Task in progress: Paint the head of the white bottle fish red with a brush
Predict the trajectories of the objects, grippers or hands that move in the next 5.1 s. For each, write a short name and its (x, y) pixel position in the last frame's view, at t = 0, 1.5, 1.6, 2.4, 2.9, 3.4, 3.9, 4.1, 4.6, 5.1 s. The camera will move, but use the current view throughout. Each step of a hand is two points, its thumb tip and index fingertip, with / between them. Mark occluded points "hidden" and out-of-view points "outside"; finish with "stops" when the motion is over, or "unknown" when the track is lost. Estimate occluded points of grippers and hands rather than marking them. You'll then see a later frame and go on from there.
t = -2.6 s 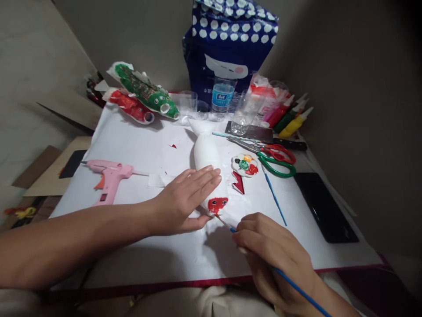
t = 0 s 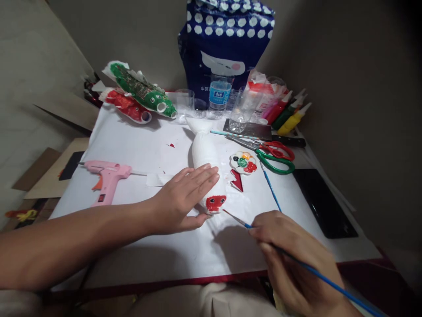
blue-handled paintbrush with red paint: (305, 266) (269, 266) (273, 265) (283, 264) (297, 167) (334, 228) (307, 249) (298, 241) (290, 236) (292, 238)
right hand: (262, 240)/(248, 240) (241, 242)/(223, 242) (241, 241)/(223, 243) (240, 239)/(226, 244) (269, 167)/(265, 167) (276, 205)/(269, 204) (256, 226)/(248, 228) stops

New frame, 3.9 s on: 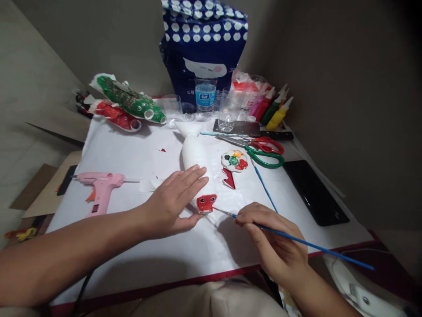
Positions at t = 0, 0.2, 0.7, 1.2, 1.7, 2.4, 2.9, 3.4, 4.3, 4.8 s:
blue-handled paintbrush with red paint: (291, 238) (283, 231) (276, 227) (278, 229) (284, 238) (283, 236) (283, 229) (284, 231) (282, 170) (312, 187)
right hand: (245, 221)/(236, 224) (243, 221)/(235, 225) (242, 219)/(234, 225) (243, 220)/(235, 224) (242, 226)/(233, 231) (239, 223)/(232, 223) (242, 218)/(237, 220) (242, 217)/(235, 219) (255, 166)/(251, 166) (266, 175)/(261, 171)

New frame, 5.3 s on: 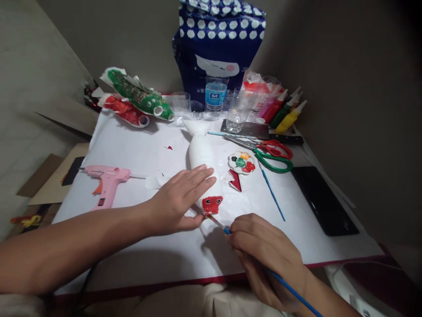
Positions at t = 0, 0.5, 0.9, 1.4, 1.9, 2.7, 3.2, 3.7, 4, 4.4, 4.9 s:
blue-handled paintbrush with red paint: (269, 270) (265, 268) (262, 270) (262, 269) (263, 268) (257, 267) (256, 269) (255, 271) (254, 274) (271, 271) (280, 266)
right hand: (245, 247)/(224, 247) (242, 249)/(225, 244) (238, 247)/(220, 244) (237, 246)/(218, 245) (236, 244)/(216, 241) (234, 243)/(214, 238) (237, 246)/(214, 242) (236, 249)/(215, 245) (236, 253)/(215, 245) (243, 247)/(226, 242) (248, 244)/(233, 240)

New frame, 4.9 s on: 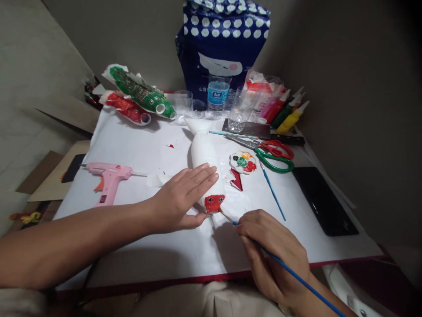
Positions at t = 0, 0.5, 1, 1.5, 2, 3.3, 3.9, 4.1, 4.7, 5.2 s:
blue-handled paintbrush with red paint: (282, 263) (261, 268) (310, 253) (288, 173) (289, 266) (253, 273) (242, 272) (241, 274) (236, 279) (232, 279)
right hand: (249, 242)/(236, 237) (240, 246)/(219, 236) (255, 224)/(242, 224) (265, 170)/(261, 169) (260, 244)/(243, 238) (233, 248)/(213, 240) (222, 244)/(207, 236) (222, 244)/(206, 235) (222, 246)/(204, 238) (221, 247)/(204, 241)

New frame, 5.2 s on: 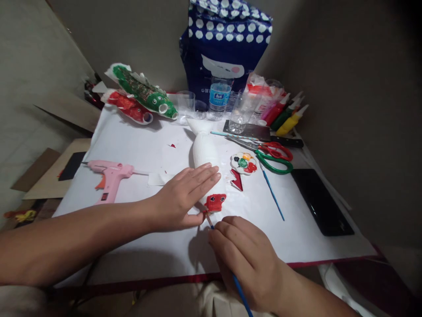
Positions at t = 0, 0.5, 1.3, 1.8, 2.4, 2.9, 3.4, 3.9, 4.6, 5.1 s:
blue-handled paintbrush with red paint: (234, 276) (337, 215) (319, 247) (235, 276) (229, 275) (234, 275) (231, 273) (275, 271) (284, 252) (248, 243)
left hand: (205, 208)/(223, 176) (206, 207)/(222, 175) (207, 207)/(222, 176) (204, 207)/(223, 176) (204, 207)/(221, 176) (205, 207)/(222, 177) (204, 207)/(221, 177) (208, 208)/(223, 176) (205, 215)/(221, 182) (196, 222)/(216, 215)
right hand: (223, 244)/(206, 239) (282, 191)/(275, 188) (274, 217)/(263, 215) (229, 249)/(211, 239) (221, 248)/(207, 243) (222, 246)/(208, 239) (221, 243)/(208, 239) (263, 258)/(245, 257) (264, 233)/(251, 221) (231, 244)/(213, 238)

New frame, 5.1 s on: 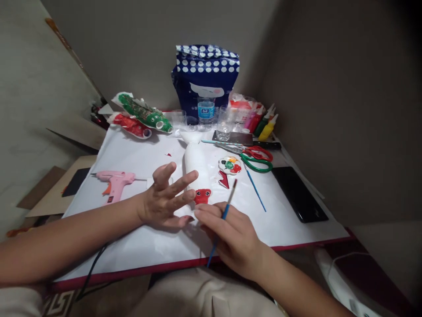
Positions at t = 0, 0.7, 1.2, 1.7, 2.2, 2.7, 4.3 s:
blue-handled paintbrush with red paint: (223, 220) (251, 243) (221, 211) (218, 211) (220, 210) (221, 208) (275, 216)
white bottle fish with red head: (196, 167) (196, 167) (197, 171) (197, 169) (199, 167) (199, 167) (182, 207)
left hand: (188, 214)/(196, 197) (173, 186)/(182, 183) (142, 178)/(157, 165) (194, 224)/(179, 213) (184, 206)/(186, 211) (156, 192)/(156, 199) (163, 223)/(196, 198)
right hand: (213, 225)/(195, 215) (234, 242)/(219, 246) (210, 206)/(217, 210) (211, 204)/(211, 208) (212, 204)/(213, 209) (214, 203)/(214, 209) (251, 196)/(242, 205)

